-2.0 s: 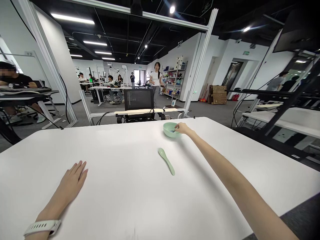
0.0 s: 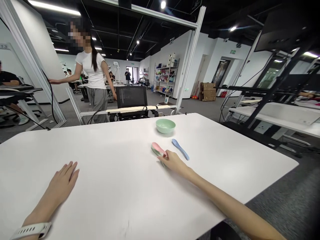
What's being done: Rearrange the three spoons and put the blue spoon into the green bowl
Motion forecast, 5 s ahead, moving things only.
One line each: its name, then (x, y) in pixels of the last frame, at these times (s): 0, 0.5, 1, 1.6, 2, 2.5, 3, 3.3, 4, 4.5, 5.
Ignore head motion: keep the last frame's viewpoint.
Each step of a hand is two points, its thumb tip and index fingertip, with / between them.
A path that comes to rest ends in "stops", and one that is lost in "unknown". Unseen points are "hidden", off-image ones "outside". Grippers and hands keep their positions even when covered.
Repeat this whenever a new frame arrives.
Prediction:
green plastic spoon: (157, 153) (174, 148) (194, 142) stops
pink plastic spoon: (159, 149) (191, 135) (196, 139) (197, 140) (182, 136) (157, 150) (155, 151) (155, 151) (158, 155) stops
right hand: (159, 157)/(165, 160) (192, 139)/(198, 142) (197, 143)/(202, 147) (199, 144)/(202, 147) (186, 141)/(187, 143) (161, 153)/(161, 156) (160, 155)/(159, 160) (159, 155)/(159, 160) (182, 137)/(184, 137) (196, 143)/(198, 145) (200, 144)/(199, 145)

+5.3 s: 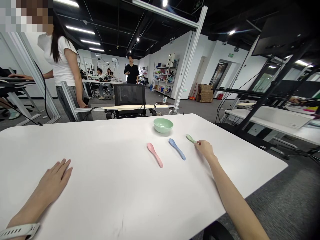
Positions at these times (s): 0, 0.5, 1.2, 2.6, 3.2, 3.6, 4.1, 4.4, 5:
blue plastic spoon: (177, 149) (177, 149) (177, 149) (177, 149) (177, 140) (170, 123) (166, 128) stops
right hand: (196, 143)/(196, 144) (197, 143)/(195, 144) (178, 142)/(175, 139) (179, 141)/(175, 140) (180, 142)/(178, 136) (174, 123)/(172, 120) (168, 122)/(168, 121) (179, 135)/(176, 133) (174, 126)/(172, 125)

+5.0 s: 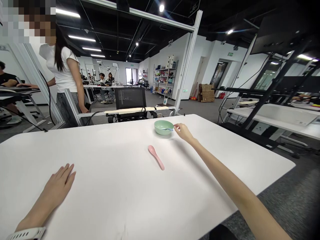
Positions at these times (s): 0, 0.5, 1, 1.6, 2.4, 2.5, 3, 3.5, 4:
green plastic spoon: (192, 144) (192, 144) (192, 144) (182, 142) (177, 148) (177, 148) (177, 148) (177, 147) (180, 150)
blue plastic spoon: (169, 129) (165, 129) (185, 121) (184, 141) (179, 146) (179, 146) (180, 146) (181, 145) (195, 141)
right hand: (175, 127)/(173, 127) (165, 129)/(166, 129) (184, 126)/(187, 127) (184, 146)/(189, 150) (180, 150)/(184, 154) (180, 150)/(184, 154) (181, 150)/(182, 152) (180, 148)/(182, 148) (195, 141)/(198, 145)

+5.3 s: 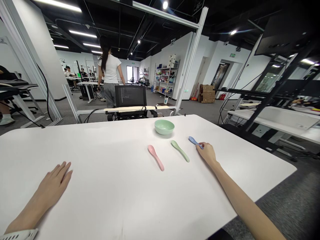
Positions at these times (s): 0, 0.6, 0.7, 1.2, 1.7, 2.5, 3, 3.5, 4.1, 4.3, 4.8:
blue plastic spoon: (195, 142) (198, 145) (198, 145) (198, 145) (195, 142) (169, 124) (169, 129) (169, 129) (169, 129) (166, 128) (161, 117)
right hand: (196, 144)/(198, 145) (182, 146)/(178, 142) (181, 147)/(177, 143) (182, 147)/(178, 143) (197, 142)/(196, 140) (172, 125)/(172, 126) (174, 122)/(174, 121) (182, 147)/(179, 145) (171, 124)/(170, 124) (166, 126)/(169, 126) (164, 122)/(165, 126)

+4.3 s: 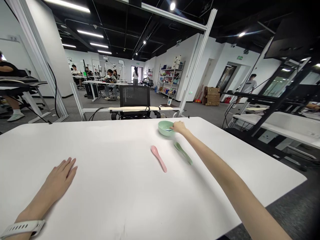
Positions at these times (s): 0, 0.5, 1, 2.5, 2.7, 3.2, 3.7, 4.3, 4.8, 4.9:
blue plastic spoon: (170, 129) (165, 118) (159, 146) (201, 142) (201, 141) (201, 142) (203, 137) (156, 153) stops
pink plastic spoon: (158, 158) (158, 158) (158, 153) (198, 145) (198, 145) (198, 145) (202, 147) stops
right hand: (170, 127)/(173, 127) (168, 123)/(169, 127) (165, 157)/(167, 157) (203, 150)/(205, 151) (203, 150)/(205, 151) (203, 150)/(206, 151) (204, 142)/(205, 148) (158, 159)/(159, 161) stops

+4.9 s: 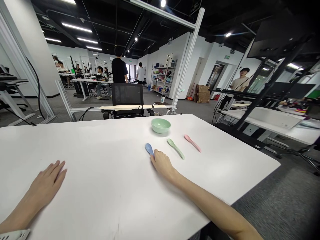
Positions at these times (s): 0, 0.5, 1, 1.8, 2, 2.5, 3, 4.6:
blue plastic spoon: (150, 151) (151, 151) (151, 151) (150, 151) (150, 151) (151, 151) (151, 151) (159, 146)
pink plastic spoon: (192, 143) (192, 143) (192, 143) (192, 143) (192, 143) (192, 143) (192, 143) (158, 150)
left hand: (63, 171)/(62, 164) (63, 171)/(62, 164) (64, 170)/(62, 164) (63, 171)/(62, 164) (63, 171)/(63, 163) (63, 171)/(62, 164) (64, 170)/(62, 164) (120, 164)/(124, 158)
right hand: (153, 155)/(154, 156) (153, 155)/(155, 156) (153, 155)/(155, 156) (153, 155)/(154, 156) (153, 155)/(154, 157) (153, 155)/(154, 157) (153, 155)/(154, 157) (157, 153)/(165, 156)

